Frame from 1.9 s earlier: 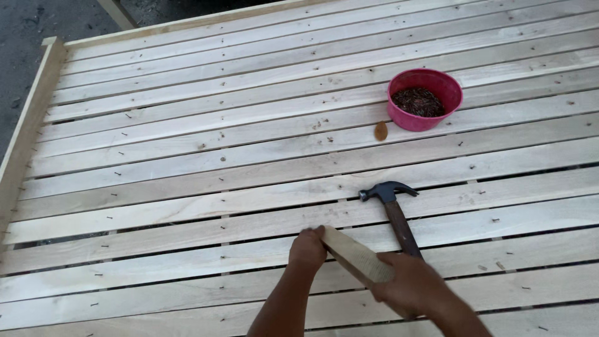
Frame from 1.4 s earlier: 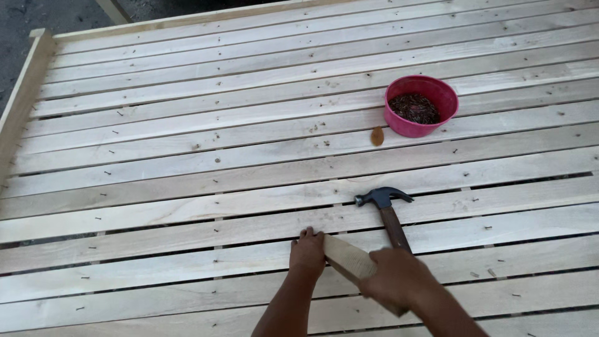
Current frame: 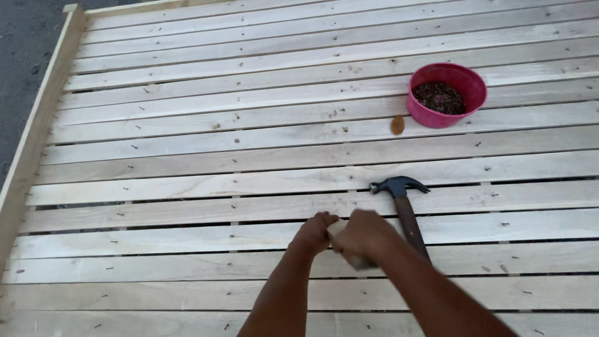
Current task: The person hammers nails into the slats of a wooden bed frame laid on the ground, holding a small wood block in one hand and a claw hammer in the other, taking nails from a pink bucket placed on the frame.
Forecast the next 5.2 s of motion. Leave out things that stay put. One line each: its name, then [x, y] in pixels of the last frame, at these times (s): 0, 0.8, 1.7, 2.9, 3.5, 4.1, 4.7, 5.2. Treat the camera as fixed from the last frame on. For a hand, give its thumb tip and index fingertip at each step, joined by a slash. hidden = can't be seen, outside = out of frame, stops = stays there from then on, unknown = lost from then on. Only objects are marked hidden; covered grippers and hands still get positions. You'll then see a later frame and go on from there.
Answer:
small wood block: [348, 243] [356, 256] [456, 180] [458, 186] stops
claw hammer: [408, 217] [408, 217] [408, 217] [391, 218] [397, 223] [382, 220] [384, 215] [388, 223]
left hand: [339, 234]/[345, 214] [334, 241]/[334, 207] [337, 230]/[332, 196] [346, 234]/[334, 201] [346, 234]/[336, 200] [346, 234]/[336, 200] [344, 234]/[336, 201] [340, 235]/[332, 206]
right hand: [338, 250]/[353, 242] [348, 276]/[366, 262] [446, 215]/[479, 183] [389, 252]/[399, 251] [392, 248]/[402, 247] [390, 254]/[395, 246] [392, 250]/[398, 241] [395, 255]/[399, 247]

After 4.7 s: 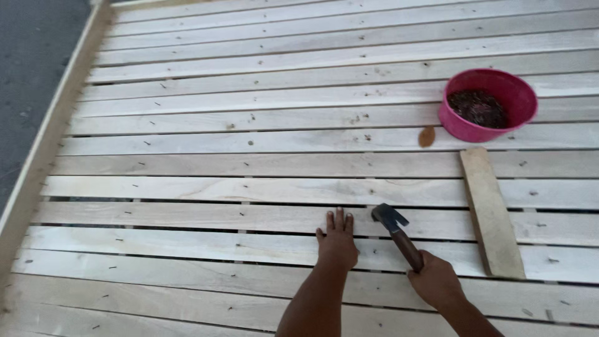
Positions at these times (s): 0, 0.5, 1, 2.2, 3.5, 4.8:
claw hammer: [401, 238] [404, 244] [415, 258] [413, 266] [400, 266] [412, 288]
left hand: [354, 250]/[348, 213] [350, 251]/[343, 218] [355, 269]/[343, 235] [356, 271]/[344, 235] [352, 272]/[340, 235] [344, 294]/[342, 249]
right hand: [407, 273]/[414, 263] [410, 278]/[415, 268] [412, 293]/[423, 287] [412, 293]/[419, 286] [406, 305]/[412, 291] [397, 323]/[409, 320]

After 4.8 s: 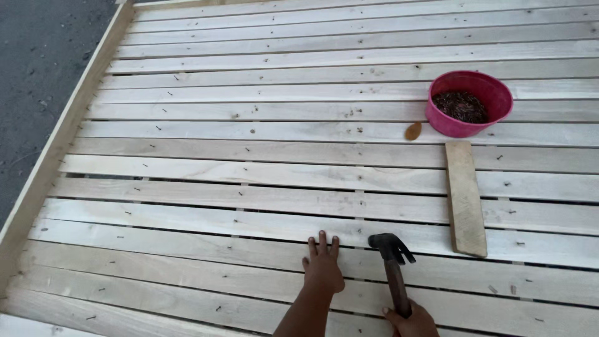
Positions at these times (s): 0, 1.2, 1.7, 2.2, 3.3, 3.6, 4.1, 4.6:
claw hammer: [394, 271] [402, 281] [405, 275] [396, 278] [397, 286] [398, 286] [424, 259] [399, 285]
left hand: [332, 277]/[333, 236] [338, 292]/[338, 246] [338, 297]/[338, 246] [339, 294]/[340, 247] [340, 291]/[339, 248] [342, 290]/[340, 251] [341, 300]/[341, 254] [341, 301]/[340, 253]
right hand: [381, 307]/[393, 306] [395, 321]/[406, 326] [399, 317]/[410, 322] [391, 317]/[402, 315] [398, 327]/[409, 325] [399, 326]/[411, 325] [401, 301]/[410, 307] [400, 328]/[410, 330]

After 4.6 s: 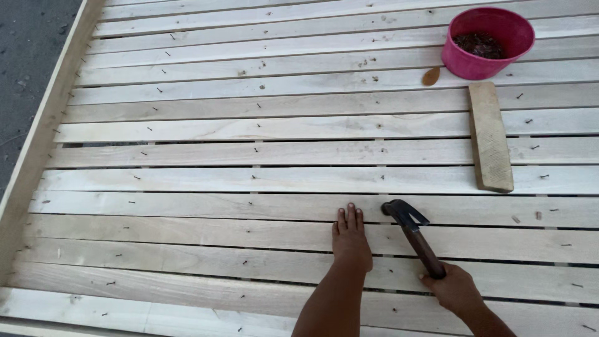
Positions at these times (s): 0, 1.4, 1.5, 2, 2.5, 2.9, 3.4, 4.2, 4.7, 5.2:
claw hammer: [415, 237] [419, 256] [420, 254] [420, 255] [433, 233] [418, 250] [422, 245] [431, 241] [420, 247] [429, 258]
left hand: [360, 255]/[356, 209] [365, 263]/[356, 223] [367, 263]/[357, 223] [363, 255]/[357, 222] [362, 251]/[359, 221] [365, 252]/[361, 221] [364, 249]/[361, 220] [365, 248]/[361, 219] [362, 267]/[359, 231] [364, 279]/[357, 242]
right hand: [419, 276]/[428, 278] [432, 293]/[440, 294] [432, 291]/[440, 291] [435, 293]/[440, 288] [435, 271]/[445, 270] [433, 285]/[445, 288] [435, 283]/[446, 279] [438, 282]/[447, 281] [434, 288]/[443, 283] [443, 303]/[455, 302]

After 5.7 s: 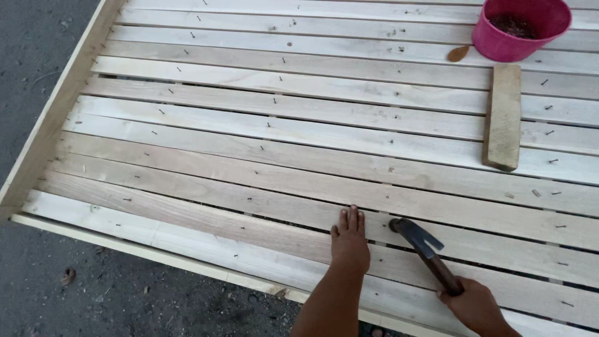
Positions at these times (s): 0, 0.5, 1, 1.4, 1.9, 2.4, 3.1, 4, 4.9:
claw hammer: [428, 255] [434, 259] [425, 254] [444, 252] [446, 237] [424, 243] [426, 256] [425, 244] [442, 224]
left hand: [360, 245]/[360, 210] [359, 247]/[358, 210] [361, 243]/[360, 208] [358, 247]/[358, 211] [361, 245]/[360, 210] [362, 241]/[361, 209] [360, 252]/[361, 217] [357, 240]/[362, 217] [389, 213]/[382, 180]
right hand: [439, 293]/[446, 288] [428, 291]/[437, 293] [424, 289]/[434, 291] [421, 275]/[432, 272] [422, 269]/[433, 270] [426, 280]/[435, 281] [430, 296]/[442, 302] [423, 285]/[433, 293] [432, 255]/[442, 264]

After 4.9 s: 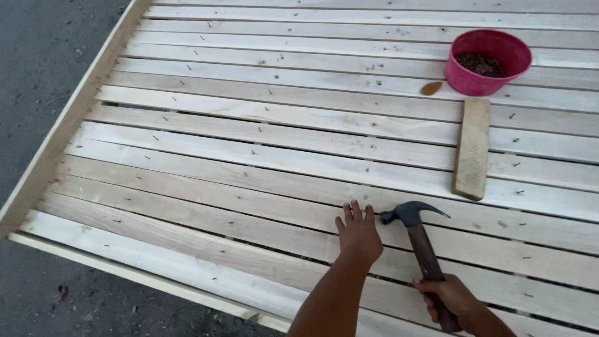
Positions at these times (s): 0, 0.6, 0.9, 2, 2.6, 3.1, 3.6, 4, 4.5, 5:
small wood block: [472, 148] [472, 148] [469, 150] [426, 168] [356, 215] [340, 243] [339, 262] [270, 302] [272, 319] [279, 294]
claw hammer: [423, 251] [433, 245] [421, 232] [438, 247] [406, 256] [408, 269] [406, 274] [399, 286] [397, 295] [397, 295]
left hand: [370, 239]/[364, 206] [441, 215]/[444, 186] [461, 223]/[473, 198] [418, 222]/[414, 179] [356, 256]/[364, 212] [328, 283]/[342, 230] [328, 281]/[342, 251] [298, 274]/[282, 282] [304, 278]/[287, 285] [303, 258]/[279, 270]
right hand: [413, 282]/[423, 292] [433, 267]/[443, 271] [437, 274]/[447, 278] [429, 273]/[440, 281] [386, 277]/[395, 287] [396, 299]/[407, 308] [387, 298]/[397, 307] [375, 302]/[383, 316] [374, 312]/[384, 329] [373, 314]/[383, 329]

